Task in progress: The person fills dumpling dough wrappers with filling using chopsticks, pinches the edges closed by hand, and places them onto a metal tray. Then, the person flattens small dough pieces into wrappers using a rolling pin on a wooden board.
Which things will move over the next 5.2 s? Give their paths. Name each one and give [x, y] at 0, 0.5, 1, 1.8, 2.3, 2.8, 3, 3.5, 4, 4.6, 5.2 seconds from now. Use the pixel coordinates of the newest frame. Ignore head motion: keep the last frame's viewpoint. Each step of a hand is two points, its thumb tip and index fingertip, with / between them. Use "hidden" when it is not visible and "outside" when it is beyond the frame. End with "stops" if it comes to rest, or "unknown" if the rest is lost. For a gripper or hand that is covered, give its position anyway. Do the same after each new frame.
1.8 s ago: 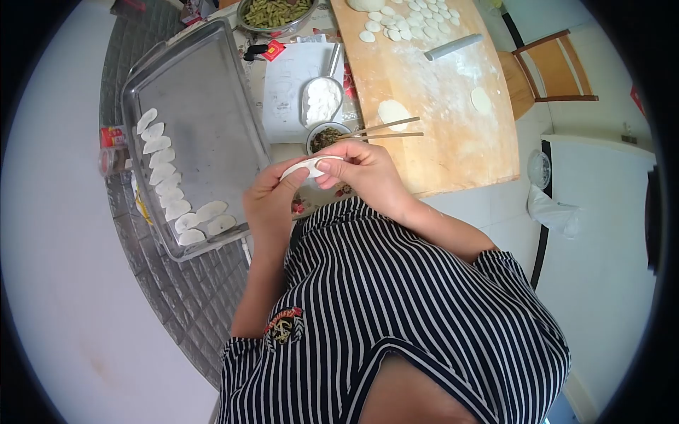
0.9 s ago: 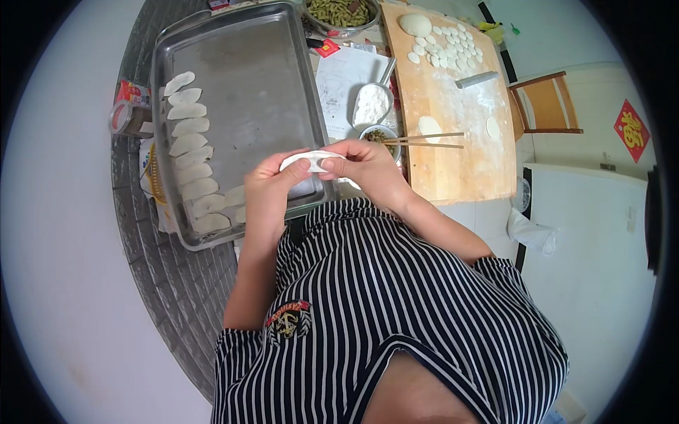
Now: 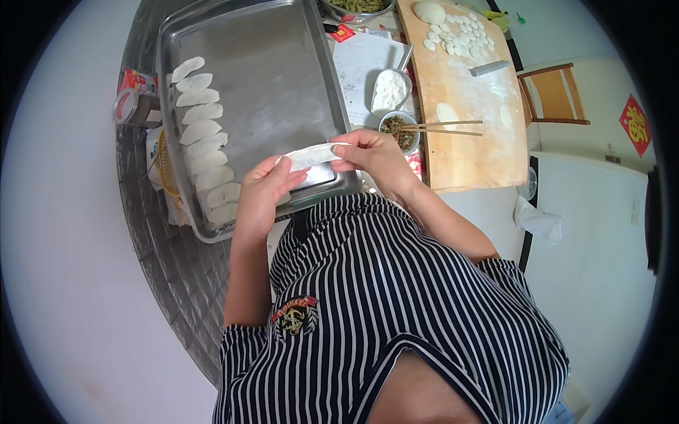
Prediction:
white folded dumpling: [312, 156] [257, 163] stops
white dumpling wrapper: [447, 116] [447, 116] [447, 116] [472, 120] [457, 137] [381, 163] [376, 169] [373, 171] [372, 171] [379, 150] [394, 137]
pair of wooden chopsticks: [439, 128] [439, 128] [439, 128] [439, 128] [439, 128] [440, 128] [452, 125] [429, 129] [428, 129] [448, 129] [454, 135]
left hand: [285, 157]/[301, 156] [241, 166]/[238, 165] [228, 163]/[227, 157] [405, 133]/[403, 127] [449, 121]/[448, 113] [376, 149]/[374, 140] [370, 157]/[368, 147] [367, 158]/[368, 150] [364, 159]/[365, 150] [373, 141]/[372, 132] [382, 130]/[389, 117]
right hand: [338, 146]/[330, 142] [271, 159]/[269, 160] [518, 111]/[507, 106] [468, 114]/[471, 112] [478, 147]/[468, 150] [445, 126]/[438, 122] [463, 116]/[454, 120] [438, 120]/[426, 121] [438, 117]/[427, 122] [462, 120]/[451, 122] [474, 124]/[460, 125]

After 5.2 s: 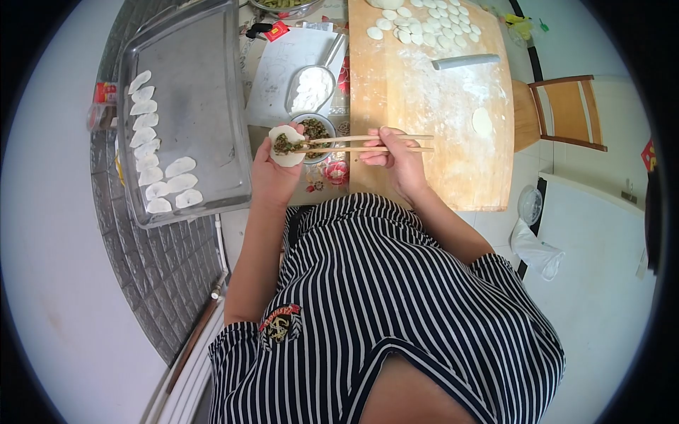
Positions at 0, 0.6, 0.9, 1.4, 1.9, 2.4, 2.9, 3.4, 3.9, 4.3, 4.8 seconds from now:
white dumpling wrapper: [286, 145] [290, 146] [285, 143] [292, 144] [291, 146] [290, 150] [297, 157] [282, 159] [322, 154] [333, 157] [342, 170]
pair of wooden chopsticks: [363, 143] [369, 141] [363, 149] [356, 139] [358, 142] [367, 133] [365, 140] [361, 133] [409, 141] stops
left hand: [268, 139]/[283, 124] [272, 139]/[288, 124] [267, 137]/[283, 122] [272, 136]/[291, 122] [271, 137]/[289, 123] [271, 140]/[290, 127] [278, 146]/[298, 134] [256, 148]/[281, 135] [287, 135]/[328, 128] [308, 146]/[335, 137] [331, 155]/[350, 147]
right hand: [386, 128]/[369, 131] [378, 128]/[361, 129] [371, 137]/[357, 136] [371, 123]/[354, 127] [369, 126]/[353, 131] [386, 118]/[368, 120] [376, 123]/[360, 129] [352, 126]/[348, 125] [341, 195]/[333, 176] [344, 183]/[341, 174] [348, 178]/[347, 171]

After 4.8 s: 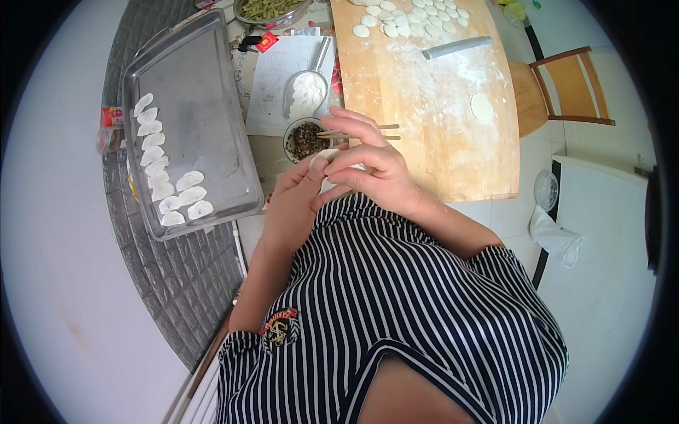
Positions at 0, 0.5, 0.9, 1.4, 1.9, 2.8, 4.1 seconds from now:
white dumpling wrapper: [328, 170] [332, 192] [334, 215] [359, 197] [343, 189] hidden [157, 199]
left hand: [315, 156]/[337, 146] [361, 204]/[353, 153] [374, 240]/[359, 176] [330, 209]/[363, 171] [326, 168]/[329, 160] [310, 168]/[323, 186] [156, 203]/[154, 179]
right hand: [334, 177]/[331, 170] [342, 183]/[342, 171] [351, 210]/[359, 201] [366, 269]/[302, 159] [349, 170]/[312, 141] [324, 175]/[292, 151] [161, 202]/[156, 186]

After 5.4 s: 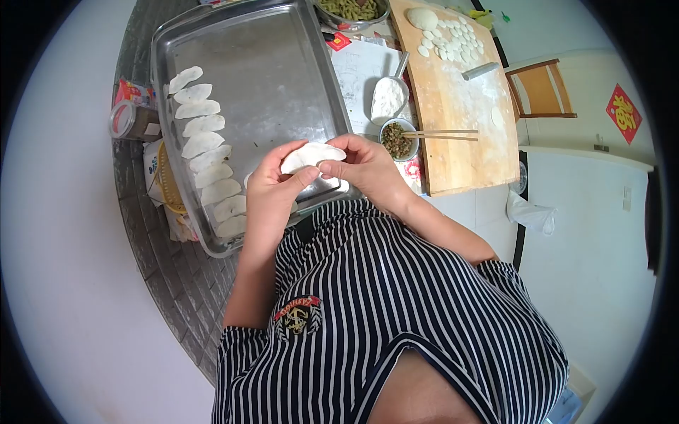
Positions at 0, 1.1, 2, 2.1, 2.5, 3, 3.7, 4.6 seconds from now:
white dumpling wrapper: [312, 157] [314, 163] [259, 154] stops
white dumpling wrapper: [498, 118] [498, 118] [498, 118] [498, 118] [498, 118] [493, 114] [483, 146] [377, 201]
left hand: [313, 166]/[309, 145] [280, 159]/[301, 160] [245, 154]/[239, 151] [241, 154]/[236, 150] [267, 155]/[255, 144] [386, 144]/[377, 133] [474, 138]/[475, 131] [373, 194]/[366, 185]
right hand: [323, 163]/[320, 154] [340, 150]/[332, 152] [359, 171]/[348, 169] [367, 173]/[357, 171] [463, 155]/[459, 158] [495, 118]/[496, 125] [488, 152]/[488, 134] [454, 124]/[442, 124]

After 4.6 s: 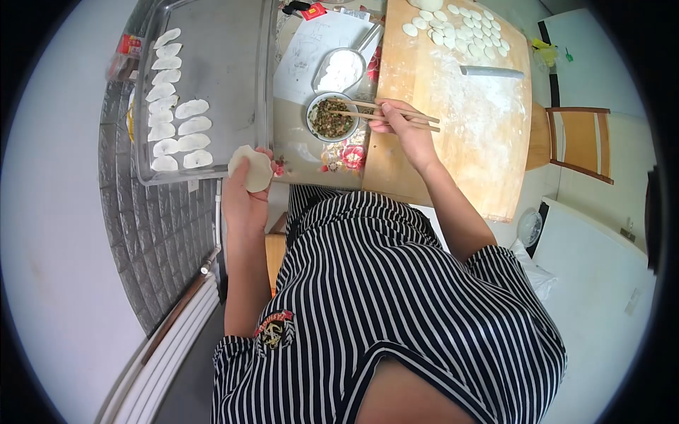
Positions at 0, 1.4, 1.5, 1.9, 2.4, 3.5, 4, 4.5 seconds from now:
white dumpling wrapper: [250, 169] [295, 131] [310, 123] [315, 115] [293, 117] [380, 146] [395, 192] [418, 187]
pair of wooden chopsticks: [384, 116] [396, 122] [395, 125] [396, 131] [393, 122] stops
left hand: [244, 159]/[250, 150] [278, 121]/[292, 112] [289, 114]/[307, 105] [297, 108]/[316, 95] [272, 111]/[290, 98] [391, 173]/[390, 131] [413, 206]/[418, 156] [389, 171]/[412, 175]
right hand: [387, 102]/[377, 103] [415, 110]/[396, 112] [416, 111]/[396, 113] [422, 118]/[400, 118] [418, 109]/[398, 111] [379, 170]/[375, 157] [404, 192]/[417, 181] [424, 250]/[378, 102]

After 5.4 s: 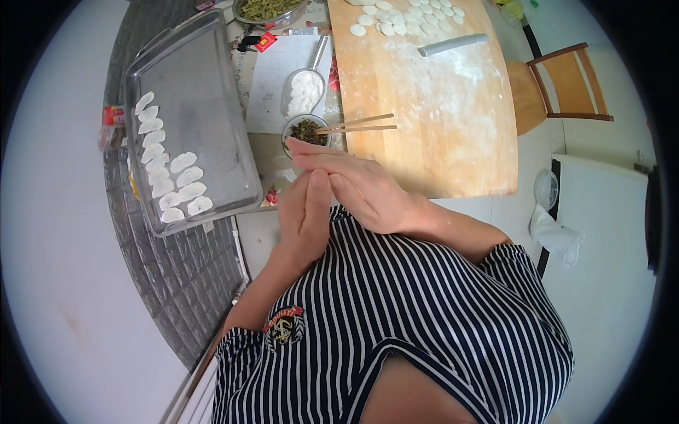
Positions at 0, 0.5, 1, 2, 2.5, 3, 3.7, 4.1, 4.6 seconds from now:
white dumpling wrapper: [317, 180] [306, 173] [232, 171] [200, 177] [197, 174] [182, 147] [190, 141] stops
left hand: [317, 174]/[333, 181] [275, 154]/[303, 169] [211, 177]/[208, 146] [165, 179]/[177, 174] [169, 182]/[177, 173] [163, 151]/[172, 148] [280, 164]/[287, 155] [423, 178]/[408, 151] [434, 173]/[413, 145]
right hand: [329, 179]/[303, 158] [288, 173]/[286, 125] [215, 177]/[212, 161] [185, 176]/[188, 168] [183, 177]/[187, 172] [193, 169]/[200, 162] [351, 188]/[344, 181] [500, 244]/[494, 236] [565, 194]/[558, 189]

